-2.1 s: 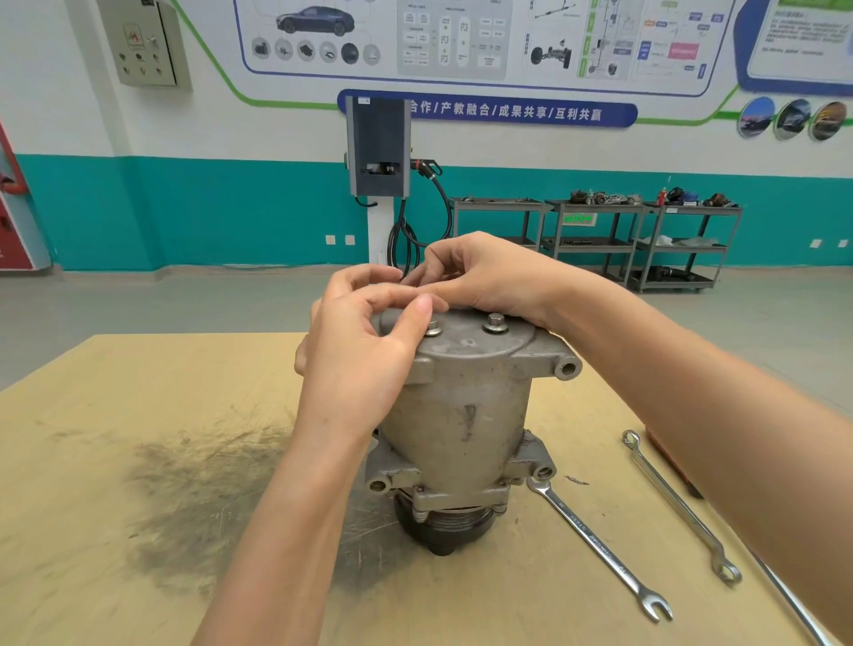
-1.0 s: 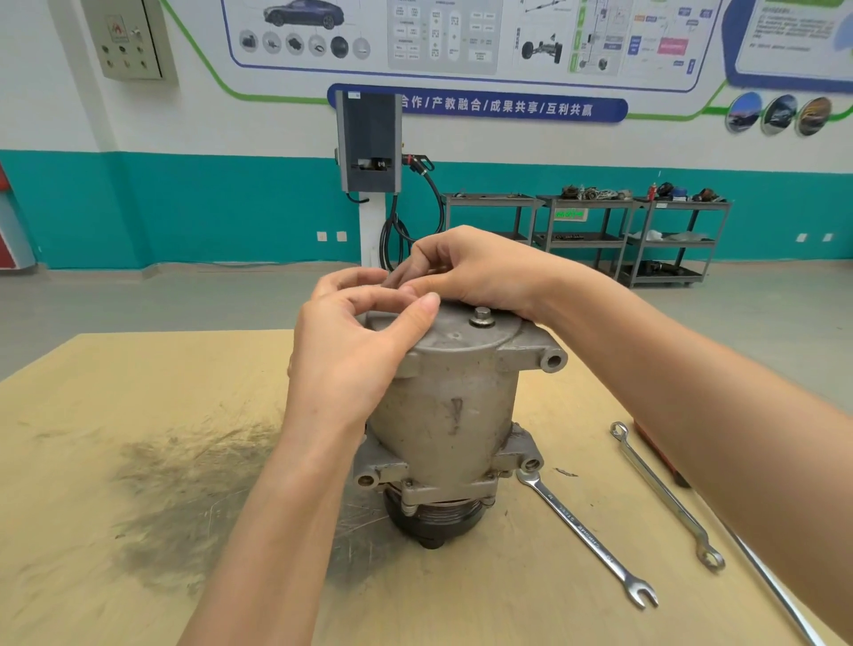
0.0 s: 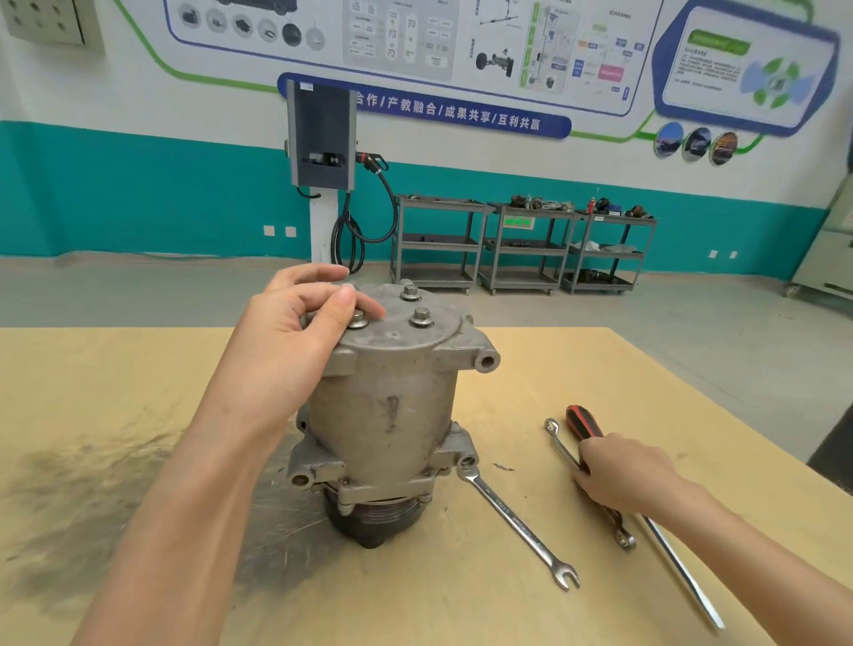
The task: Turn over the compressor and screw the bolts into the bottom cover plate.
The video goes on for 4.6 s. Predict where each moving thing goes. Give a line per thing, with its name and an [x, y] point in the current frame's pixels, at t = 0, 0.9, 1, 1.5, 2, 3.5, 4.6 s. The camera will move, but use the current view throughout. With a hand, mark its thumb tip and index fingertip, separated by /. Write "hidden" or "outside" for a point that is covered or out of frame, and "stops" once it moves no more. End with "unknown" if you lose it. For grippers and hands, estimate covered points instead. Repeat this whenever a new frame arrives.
offset double ring wrench: [588, 480] [490, 230] [486, 230] [466, 248] [461, 308] [453, 255] [279, 253]
hex bolt with washer: [411, 292] [411, 292] [411, 292] [411, 292] [393, 283] [419, 297] hidden
left hand: [349, 289]/[381, 314] [367, 292]/[361, 296] [367, 292]/[361, 294] [369, 290]/[363, 294] [351, 273]/[353, 277] [241, 270]/[246, 273] [206, 293]/[232, 309]
right hand: [578, 461]/[594, 470] [503, 248]/[493, 241] [502, 250]/[494, 241] [488, 254]/[472, 254] [479, 304]/[448, 301] [466, 251]/[470, 255] [234, 230]/[195, 219]

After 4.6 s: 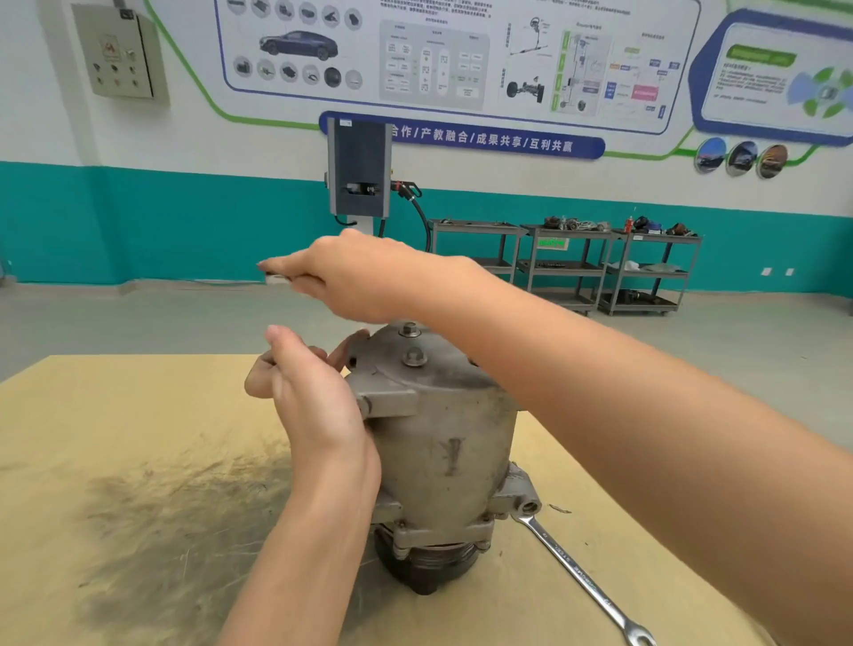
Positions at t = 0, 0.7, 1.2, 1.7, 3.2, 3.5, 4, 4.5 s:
offset double ring wrench: [349, 296] [492, 291] [608, 340] [606, 342] [615, 333] [613, 340] [537, 418] hidden
left hand: [270, 330]/[294, 346] [279, 316]/[299, 336] [284, 316]/[301, 332] [296, 304]/[311, 322] [311, 309]/[320, 317] [313, 309]/[319, 318] [309, 307]/[317, 316] [286, 329]/[305, 341]
right hand: [296, 268]/[259, 258] [496, 271]/[502, 273] [711, 283]/[716, 364] [675, 306]/[700, 372] [658, 340]/[640, 333] [661, 349]/[637, 345] [478, 478]/[531, 458] [243, 287]/[281, 271]

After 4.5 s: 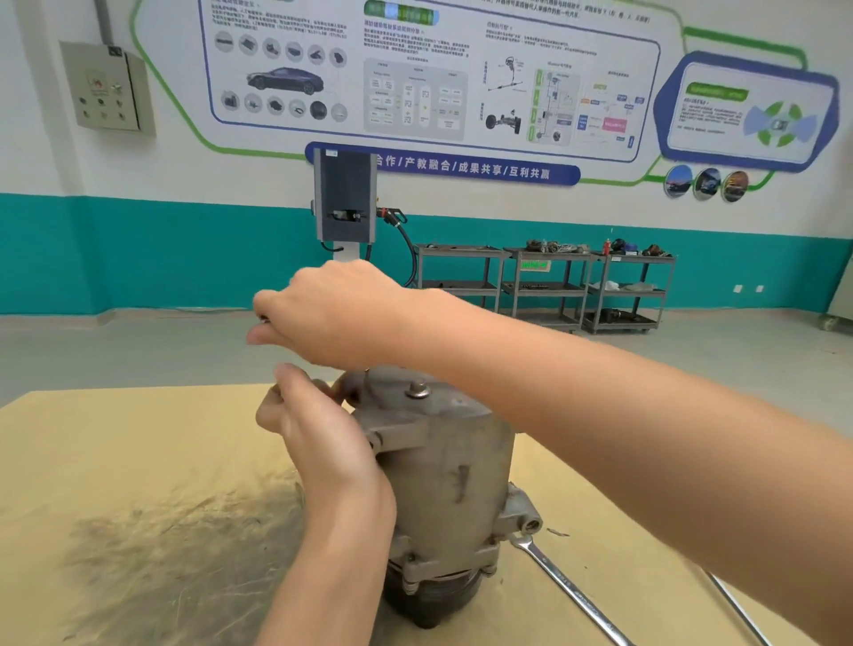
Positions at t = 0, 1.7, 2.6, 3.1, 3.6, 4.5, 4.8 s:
offset double ring wrench: hidden [412, 331] [605, 372] hidden hidden [386, 335] [365, 294]
gray metal compressor: [440, 482] [442, 480] [441, 479] [427, 438] [440, 483] stops
left hand: [288, 362]/[307, 374] [307, 360]/[315, 358] [314, 360]/[319, 359] [317, 349]/[320, 359] [313, 371]/[308, 360] [306, 356]/[299, 358] [304, 358]/[296, 358]
right hand: [246, 322]/[280, 306] [348, 291]/[354, 297] [706, 330]/[692, 382] unknown

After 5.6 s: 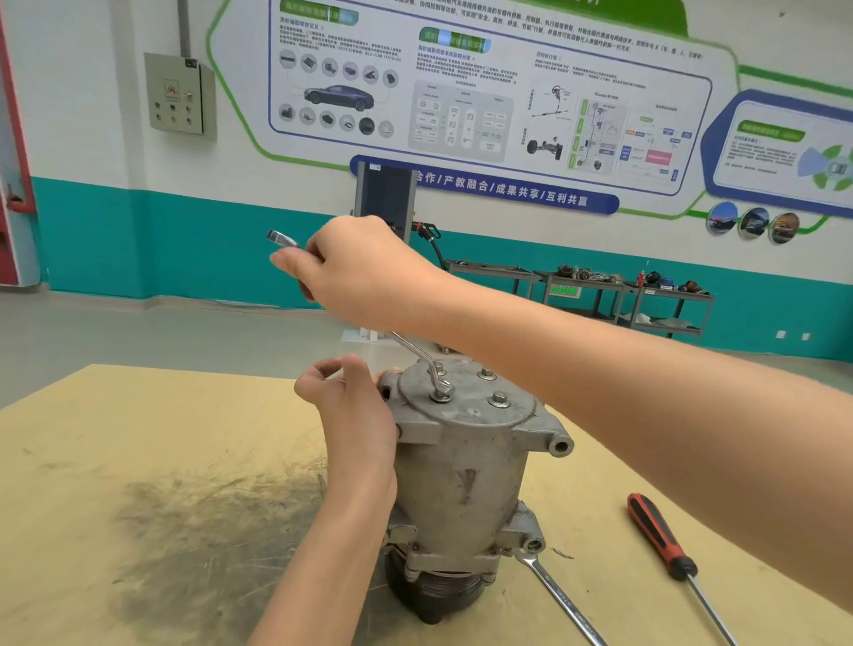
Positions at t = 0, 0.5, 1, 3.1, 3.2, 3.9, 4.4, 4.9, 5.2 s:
offset double ring wrench: [367, 316] [389, 324] [428, 336] [308, 367] [353, 355] [566, 394] [438, 449] [503, 438] [516, 372]
gray metal compressor: [454, 482] [457, 483] [456, 482] hidden [454, 484] [457, 479] [427, 487] [448, 480] [449, 480]
hex bolt with washer: [443, 393] [445, 395] [447, 393] hidden hidden [446, 390] [418, 396] [438, 395] [439, 395]
right hand: [278, 246]/[320, 293] [355, 288]/[360, 307] [409, 320]/[416, 327] [289, 340]/[279, 338] [316, 323]/[316, 324] [633, 349]/[651, 414] [393, 443]/[444, 475] [487, 427]/[543, 476] [536, 331]/[535, 391]

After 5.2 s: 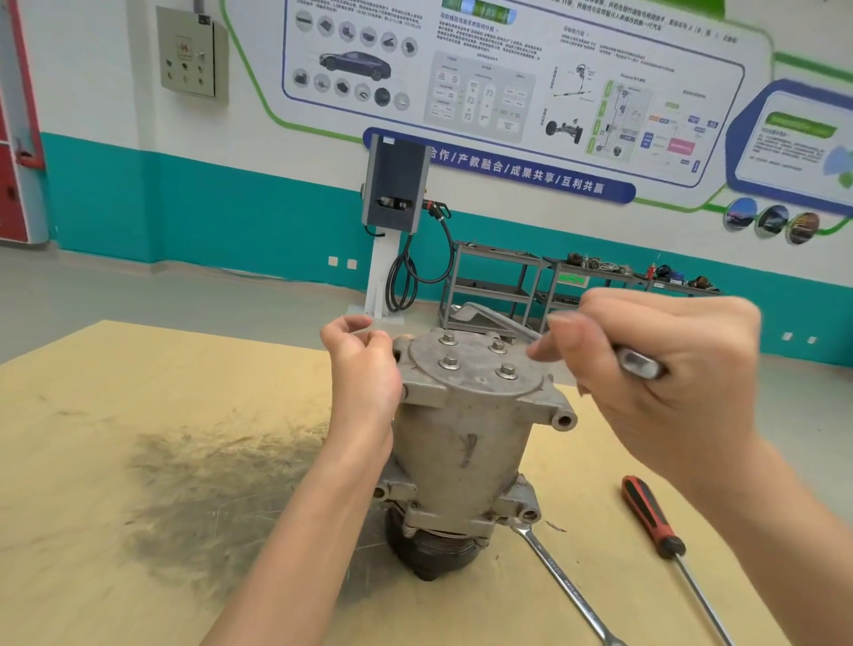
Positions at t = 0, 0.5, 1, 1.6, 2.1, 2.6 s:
offset double ring wrench: [533, 336] [515, 356] [482, 359] [479, 373] [593, 360] [612, 543]
right hand: [559, 292]/[548, 358] [537, 326]/[538, 378] [477, 325]/[511, 387] [434, 327]/[470, 378] [614, 325]/[606, 374] [615, 547]/[605, 539]

